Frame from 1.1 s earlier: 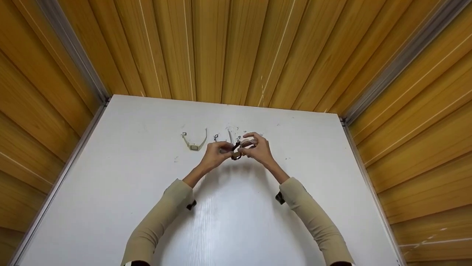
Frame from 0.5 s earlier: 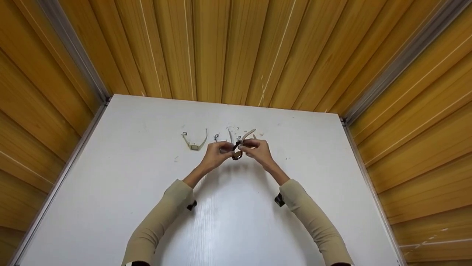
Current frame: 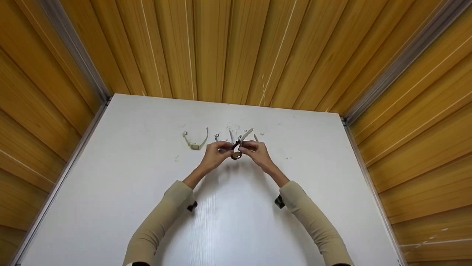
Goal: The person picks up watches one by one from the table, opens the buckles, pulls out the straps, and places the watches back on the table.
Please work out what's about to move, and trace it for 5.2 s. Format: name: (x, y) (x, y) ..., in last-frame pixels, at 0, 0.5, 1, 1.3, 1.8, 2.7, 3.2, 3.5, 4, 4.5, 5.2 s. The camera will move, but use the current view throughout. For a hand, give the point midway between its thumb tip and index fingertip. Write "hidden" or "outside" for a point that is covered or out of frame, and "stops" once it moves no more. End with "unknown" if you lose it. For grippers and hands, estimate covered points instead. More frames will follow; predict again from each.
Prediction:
black wristwatch: (236, 155) (237, 155) (236, 156) (237, 157) (239, 158) (240, 156) (240, 155) (243, 154) (258, 150) (272, 149) (275, 157)
left hand: (237, 151) (236, 149) (237, 151) (238, 150) (238, 148) (236, 145) (233, 145) (236, 146) (252, 140) (267, 138) (272, 148)
right hand: (244, 149) (243, 151) (243, 147) (243, 148) (244, 148) (246, 147) (248, 145) (254, 143) (271, 140) (285, 142) (288, 149)

